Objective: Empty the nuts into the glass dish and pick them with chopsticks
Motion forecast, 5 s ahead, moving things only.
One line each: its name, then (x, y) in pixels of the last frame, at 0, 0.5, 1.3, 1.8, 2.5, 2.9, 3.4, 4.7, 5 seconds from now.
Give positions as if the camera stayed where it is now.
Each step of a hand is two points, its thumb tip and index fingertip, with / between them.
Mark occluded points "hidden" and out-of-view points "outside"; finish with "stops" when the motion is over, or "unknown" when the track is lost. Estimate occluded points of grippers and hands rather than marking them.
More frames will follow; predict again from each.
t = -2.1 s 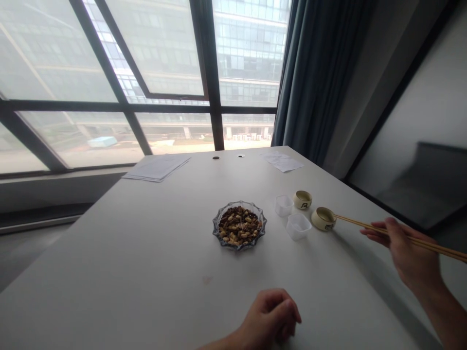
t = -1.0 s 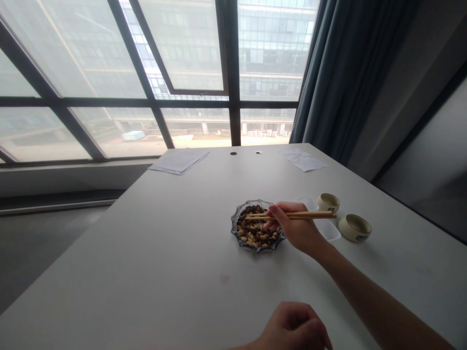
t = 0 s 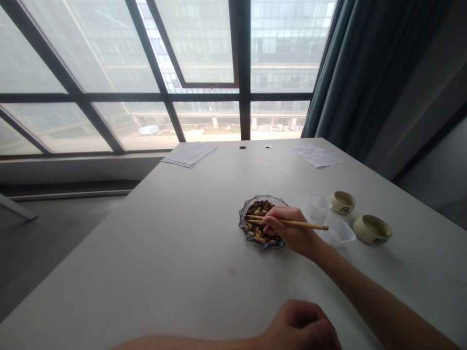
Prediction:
pair of wooden chopsticks: (287, 223) (289, 222) outside outside (402, 242) (281, 225) (284, 221) (456, 244) outside
small dark nut: hidden hidden hidden hidden hidden hidden hidden (329, 208) (378, 217)
left hand: (333, 322)/outside (331, 321)/outside (333, 320)/(330, 345) (329, 317)/(325, 341) (333, 319)/(330, 345) (334, 321)/(328, 348) (330, 321)/(325, 341) (333, 323)/(331, 348) (332, 320)/(326, 341)
right hand: (265, 218)/(266, 230) (269, 213)/(267, 226) (466, 237)/(442, 240) (458, 239)/(438, 245) (364, 217)/(348, 223) (257, 219)/(264, 237) (259, 217)/(263, 231) (423, 214)/(388, 223) outside/(443, 247)

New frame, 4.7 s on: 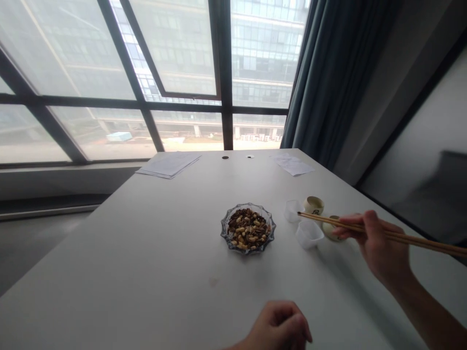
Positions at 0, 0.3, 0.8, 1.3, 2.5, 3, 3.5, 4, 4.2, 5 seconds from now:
pair of wooden chopsticks: (383, 233) (429, 258) (427, 259) (441, 264) (268, 231) (265, 232) (263, 233) (266, 228) (269, 225) (418, 251)
small dark nut: (299, 213) (339, 218) hidden hidden hidden hidden hidden hidden hidden hidden
right hand: (362, 212)/(343, 221) (408, 230)/(383, 237) (393, 232)/(385, 239) (402, 233)/(390, 239) (243, 230)/(247, 245) (242, 229)/(247, 246) (241, 231)/(247, 248) (243, 225)/(247, 238) (248, 219)/(247, 229) (407, 228)/(391, 235)

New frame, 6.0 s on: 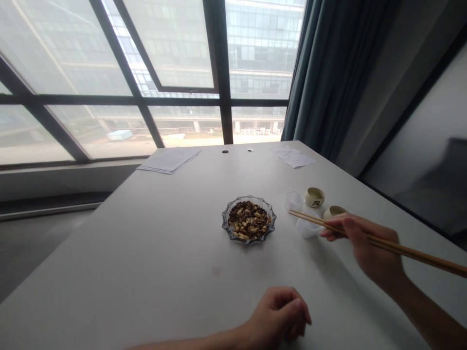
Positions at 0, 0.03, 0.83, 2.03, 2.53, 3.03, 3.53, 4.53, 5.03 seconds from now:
pair of wooden chopsticks: (379, 242) (363, 240) (262, 222) (418, 238) (423, 242) (430, 238) (434, 240) (328, 219) (297, 223)
left hand: (306, 303)/(305, 323) (306, 303)/(305, 323) (308, 310)/(308, 334) (301, 298)/(299, 320) (300, 297)/(297, 319) (299, 295)/(296, 316) (299, 296)/(297, 316) (305, 300)/(303, 321) (302, 296)/(305, 325)
right hand: (341, 221)/(329, 221) (329, 221)/(318, 223) (243, 217)/(247, 232) (398, 218)/(386, 224) (395, 219)/(385, 226) (409, 217)/(401, 227) (410, 219)/(397, 226) (299, 205)/(295, 216) (271, 222)/(274, 236)

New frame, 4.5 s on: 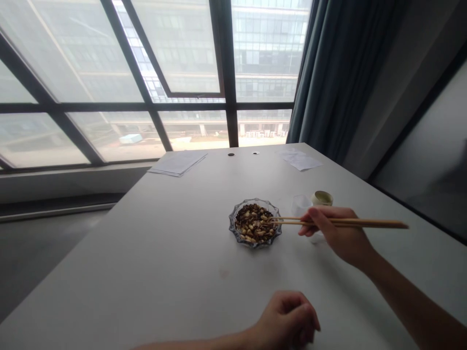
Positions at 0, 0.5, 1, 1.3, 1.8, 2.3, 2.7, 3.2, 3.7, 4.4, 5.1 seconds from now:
pair of wooden chopsticks: (338, 223) (305, 227) (305, 226) (348, 212) (441, 253) (462, 257) (459, 263) (341, 228) (307, 225) (410, 197) (415, 193)
small dark nut: hidden hidden hidden (275, 212) (358, 217) hidden hidden hidden hidden hidden hidden
right hand: (307, 209)/(302, 219) (279, 225)/(281, 239) (281, 220)/(280, 230) (317, 198)/(310, 208) (422, 224)/(407, 233) (424, 228)/(409, 236) (416, 231)/(400, 236) (310, 213)/(305, 223) (283, 217)/(282, 228) (361, 183)/(359, 196) (371, 184)/(371, 194)

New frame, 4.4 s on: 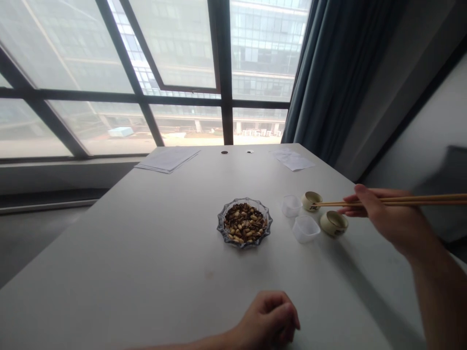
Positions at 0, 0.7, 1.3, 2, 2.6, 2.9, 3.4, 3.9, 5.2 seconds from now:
pair of wooden chopsticks: (394, 201) (399, 198) (348, 216) (279, 218) (334, 215) (400, 230) (427, 258) (427, 258) (395, 252)
small dark nut: hidden hidden hidden hidden (268, 210) (322, 202) (342, 221) hidden hidden
left hand: (295, 305)/(293, 328) (291, 302)/(289, 324) (297, 309)/(295, 329) (301, 315)/(299, 333) (299, 314)/(298, 332) (297, 311)/(296, 330) (293, 304)/(290, 324) (291, 302)/(287, 322) (298, 310)/(295, 327)
right hand: (349, 186)/(346, 199) (359, 188)/(359, 197) (307, 203)/(303, 216) (259, 218)/(265, 233) (299, 203)/(297, 211) (386, 211)/(372, 215) (400, 233)/(385, 237) (401, 235)/(388, 239) (355, 226)/(343, 225)

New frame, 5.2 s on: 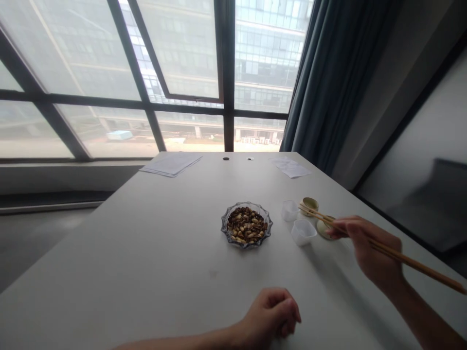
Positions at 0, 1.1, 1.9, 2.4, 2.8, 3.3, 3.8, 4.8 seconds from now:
pair of wooden chopsticks: (379, 247) (284, 213) (284, 215) (283, 217) (283, 218) (289, 219) (386, 225) (415, 260)
small dark nut: hidden hidden hidden hidden hidden (257, 219) (328, 202) hidden
left hand: (297, 303)/(294, 321) (300, 309)/(300, 330) (301, 309)/(299, 329) (300, 313)/(300, 330) (300, 311)/(300, 330) (301, 311)/(300, 330) (298, 306)/(296, 327) (294, 299)/(291, 322)
right hand: (346, 225)/(336, 225) (264, 214)/(275, 227) (264, 216)/(272, 226) (264, 217)/(275, 228) (263, 217)/(272, 229) (270, 215)/(277, 228) (386, 215)/(374, 218) (393, 238)/(385, 242)

